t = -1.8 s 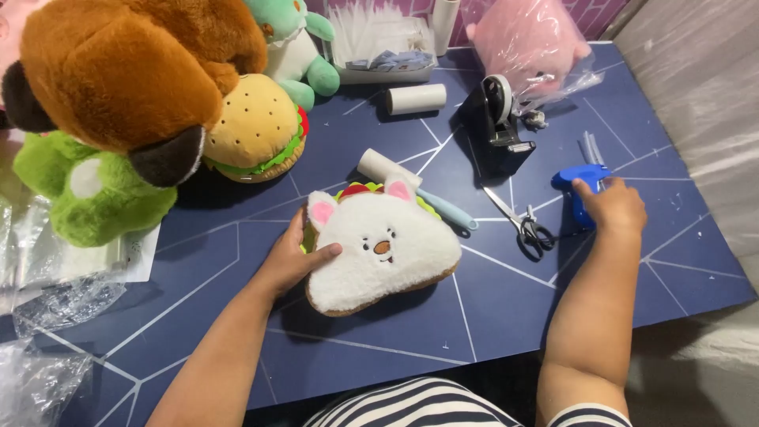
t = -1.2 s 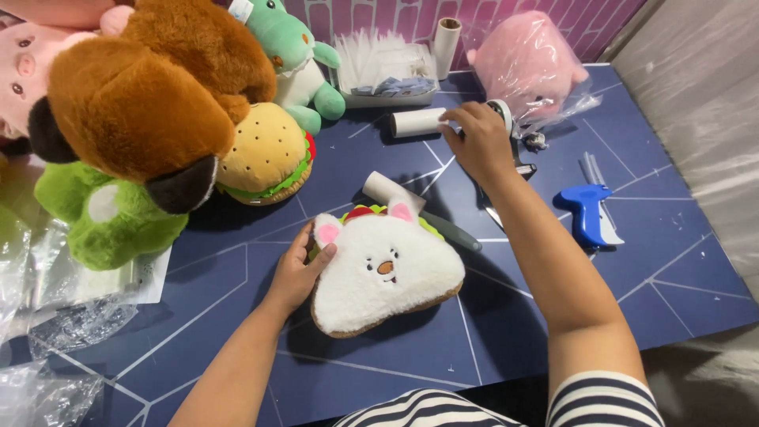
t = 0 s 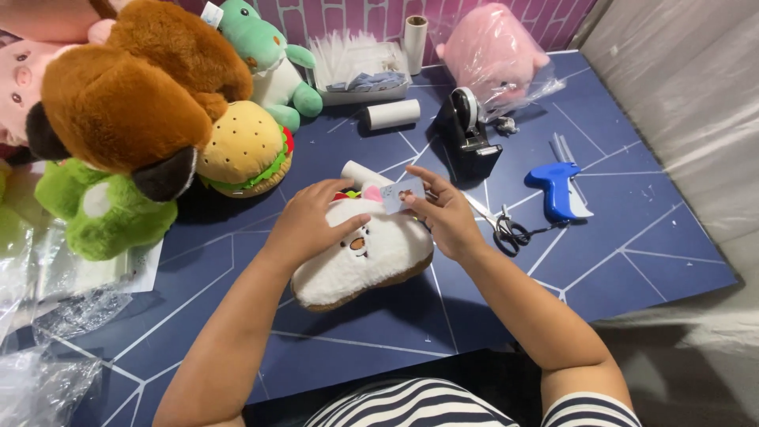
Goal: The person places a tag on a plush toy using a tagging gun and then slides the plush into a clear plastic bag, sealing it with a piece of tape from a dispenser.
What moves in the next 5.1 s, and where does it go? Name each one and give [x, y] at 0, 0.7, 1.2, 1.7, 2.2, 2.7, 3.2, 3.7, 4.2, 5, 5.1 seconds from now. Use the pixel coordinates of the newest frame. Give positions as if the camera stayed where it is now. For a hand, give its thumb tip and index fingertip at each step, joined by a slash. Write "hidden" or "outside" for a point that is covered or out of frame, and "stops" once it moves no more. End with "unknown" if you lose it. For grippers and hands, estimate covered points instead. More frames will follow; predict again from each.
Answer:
white bear-faced sandwich plush: [362, 253] [358, 281] [344, 305] [356, 276] [354, 283] [355, 283] [363, 286] [363, 289] [358, 291] [353, 296] [353, 295]
small light blue paper tag: [403, 195] [394, 216] [378, 241] [400, 232] [394, 245] [393, 232] [392, 244] stops
blue tagging gun: [556, 187] [556, 187] [556, 187] [556, 187] [556, 187] [556, 187] [556, 187] [561, 181] [551, 218] [410, 295] [411, 295]
left hand: [369, 219]/[354, 183] [373, 230]/[368, 212] [359, 240]/[356, 236] [374, 216]/[374, 204] [367, 221]/[386, 218] [375, 229]/[393, 216] [379, 231]/[388, 215] [380, 238]/[384, 229] [376, 237]/[375, 225] stops
right hand: [406, 200]/[409, 168] [401, 220]/[415, 221] [382, 253]/[389, 249] [398, 239]/[402, 217] [388, 250]/[388, 247] [394, 241]/[411, 223] [469, 187]/[480, 177] [544, 196]/[581, 182] [518, 234]/[533, 193] [406, 320]/[417, 266] [408, 319]/[418, 267]

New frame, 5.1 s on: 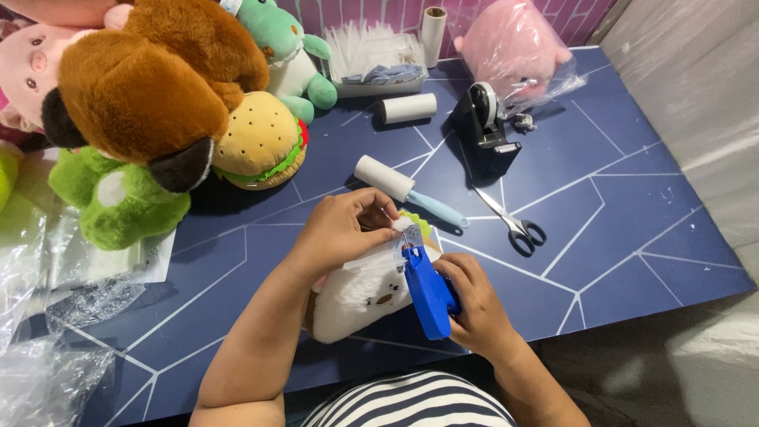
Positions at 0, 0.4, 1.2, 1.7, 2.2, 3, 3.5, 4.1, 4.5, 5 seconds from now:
white bear-faced sandwich plush: [370, 292] [370, 292] [369, 293] [371, 291] [381, 292] [381, 299] [381, 293] [367, 278] [366, 281] [355, 228]
small light blue paper tag: [408, 243] [404, 256] hidden hidden [405, 250] [408, 261] [403, 253] [383, 230] [384, 234] [400, 187]
blue tagging gun: [429, 293] [430, 286] [425, 285] [429, 287] [562, 287] [573, 219] stops
left hand: [398, 235]/[395, 223] [403, 239]/[404, 226] [398, 244]/[404, 221] [396, 235]/[399, 211] [400, 228]/[400, 207] [399, 246]/[393, 207] [393, 236]/[391, 203] [338, 246]/[312, 211] [341, 300]/[297, 263] [332, 238]/[304, 213]
right hand: [423, 317]/[434, 264] [430, 304]/[432, 261] [424, 290]/[431, 264] [425, 293]/[431, 258] [531, 278]/[531, 267] [425, 225]/[423, 217] [539, 132]/[546, 129] [388, 268]/[395, 187] [395, 255]/[390, 202] [386, 186]/[387, 179]

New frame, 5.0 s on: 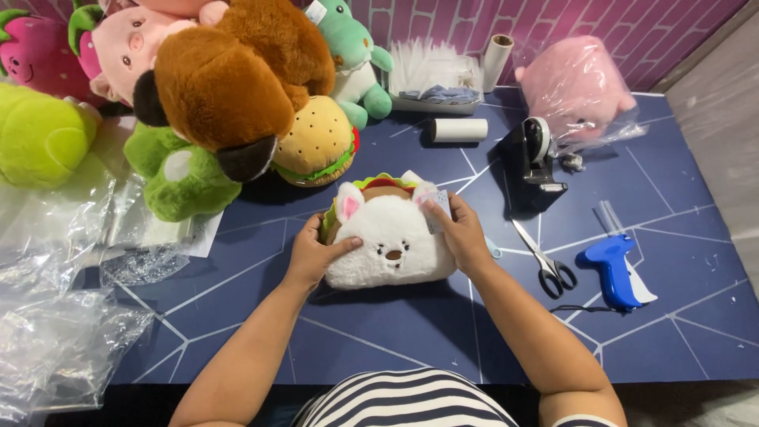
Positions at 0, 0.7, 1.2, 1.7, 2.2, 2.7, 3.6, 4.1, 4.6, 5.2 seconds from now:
white bear-faced sandwich plush: [389, 237] [379, 240] [392, 258] [393, 257] [394, 256] [408, 248] [480, 308] [457, 312] [501, 302] [469, 304]
small light blue paper tag: [439, 205] [423, 205] [442, 226] [442, 222] [442, 222] [454, 211] [564, 288] [533, 291] [542, 293] [554, 296]
clear plastic bag: hidden hidden hidden hidden outside [90, 234] [294, 263] [290, 271] [290, 268] [288, 273]
left hand: [366, 244]/[343, 214] [351, 244]/[326, 213] [180, 271]/[147, 254] [91, 247]/[43, 230] outside unknown
right hand: [426, 202]/[428, 195] [431, 218]/[431, 190] [435, 261]/[437, 225] [436, 258]/[436, 224] [436, 257]/[438, 222] [454, 244]/[455, 216] [536, 338]/[545, 289] [490, 339]/[518, 297] [553, 337]/[554, 283] [515, 338]/[526, 287]

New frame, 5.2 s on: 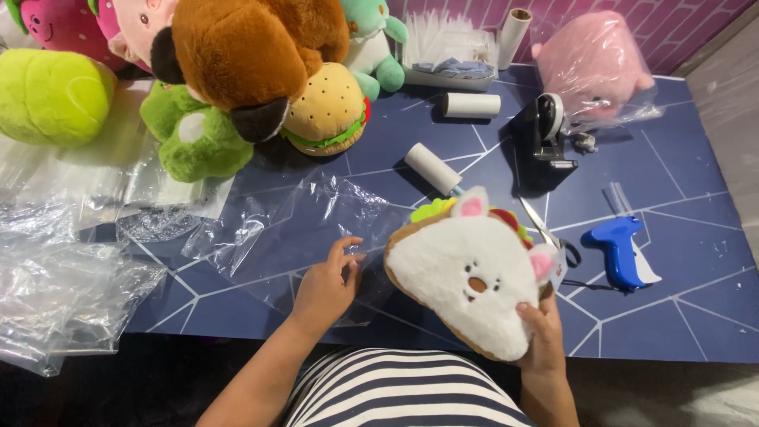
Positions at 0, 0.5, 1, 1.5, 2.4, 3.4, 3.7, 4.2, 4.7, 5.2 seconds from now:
white bear-faced sandwich plush: [472, 275] [419, 282] [406, 282] [402, 240] [390, 262] [406, 231] [415, 222] [405, 217] [425, 210] [440, 204]
small light blue paper tag: [557, 269] [490, 285] [469, 294] [452, 291] [454, 286] [417, 309] [402, 299] [390, 288] [414, 286] [418, 284]
clear plastic bag: [296, 237] [300, 226] [291, 227] [290, 221] [272, 243] [367, 148] [385, 136] [399, 129] [423, 117] [439, 112]
left hand: [356, 265]/[358, 244] [361, 253]/[366, 230] [372, 250]/[376, 235] [349, 281]/[364, 238] [343, 304]/[347, 275] [361, 248]/[348, 238] [361, 207]/[347, 214] [330, 190]/[335, 198] [355, 199]/[356, 202] [368, 206]/[371, 201]
right hand: [516, 307]/[530, 262] [531, 244]/[469, 252] [401, 267]/[413, 262] [430, 237]/[432, 224] [377, 235]/[369, 178] [438, 230]/[458, 185] [441, 226]/[472, 182] [429, 227]/[461, 190] [456, 213]/[475, 186] [472, 207]/[483, 188]

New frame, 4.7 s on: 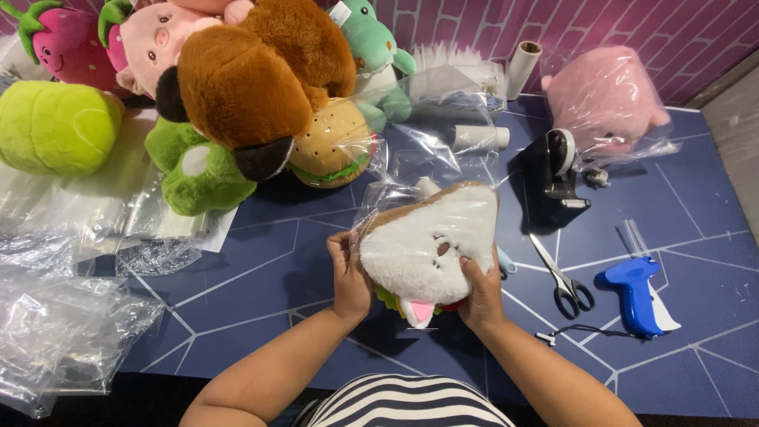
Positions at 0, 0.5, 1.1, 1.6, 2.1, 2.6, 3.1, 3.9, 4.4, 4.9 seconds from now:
white bear-faced sandwich plush: [428, 249] [444, 244] [439, 245] [434, 246] [443, 240] [422, 233] stops
small light blue paper tag: [415, 331] [420, 328] [426, 324] [416, 318] [430, 316] [386, 302] [389, 297] stops
clear plastic bag: [427, 154] [443, 150] [438, 162] [432, 163] [449, 171] [436, 167] [434, 168] [428, 167] [423, 180] [422, 182]
left hand: [356, 238]/[357, 240] [368, 246]/[372, 239] [378, 245]/[366, 245] [368, 241]/[368, 238] [398, 265]/[375, 238] [368, 243]/[354, 218] [363, 240]/[343, 209] [375, 247]/[351, 230] [364, 242]/[356, 208] [371, 241]/[363, 240]
right hand: [460, 253]/[480, 224] [477, 248]/[488, 227] [477, 249]/[489, 229] [471, 255]/[502, 219] [488, 248]/[506, 234] [437, 273]/[495, 221] [429, 275]/[498, 222] [431, 279]/[483, 242] [423, 281]/[492, 222] [428, 279]/[478, 241]

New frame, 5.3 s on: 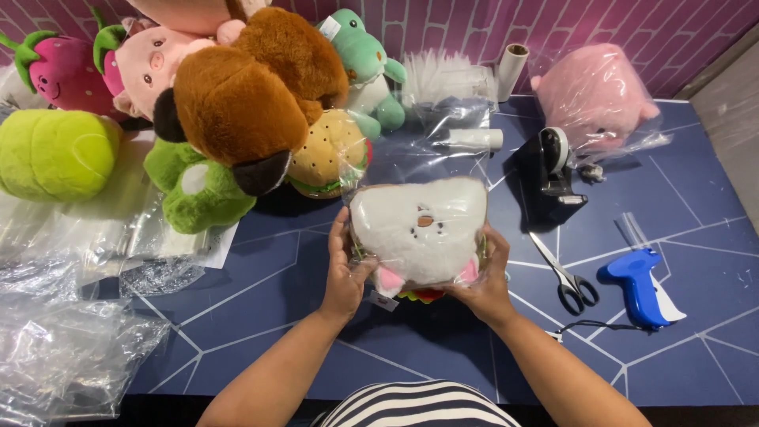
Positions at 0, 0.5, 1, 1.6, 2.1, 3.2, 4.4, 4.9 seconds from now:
white bear-faced sandwich plush: [419, 236] [422, 230] [424, 229] [423, 228] [421, 232] [425, 241] [339, 276] [342, 269]
small light blue paper tag: [382, 301] [392, 295] [395, 295] hidden hidden hidden hidden [369, 326]
clear plastic bag: [419, 190] [419, 196] [421, 204] [421, 217] [421, 224] [420, 241] [392, 299] [393, 297]
left hand: [380, 257]/[348, 213] [378, 254]/[358, 237] [382, 252]/[354, 220] [380, 255]/[345, 217] [378, 255]/[355, 241] [367, 251]/[356, 272] outside/[399, 333] [303, 273]/[280, 240]
right hand: [432, 287]/[479, 236] [445, 274]/[500, 215] [451, 276]/[489, 230] [451, 274]/[507, 217] [449, 277]/[486, 236] [450, 269]/[487, 249] [465, 340]/[458, 336] [371, 333]/[388, 299]

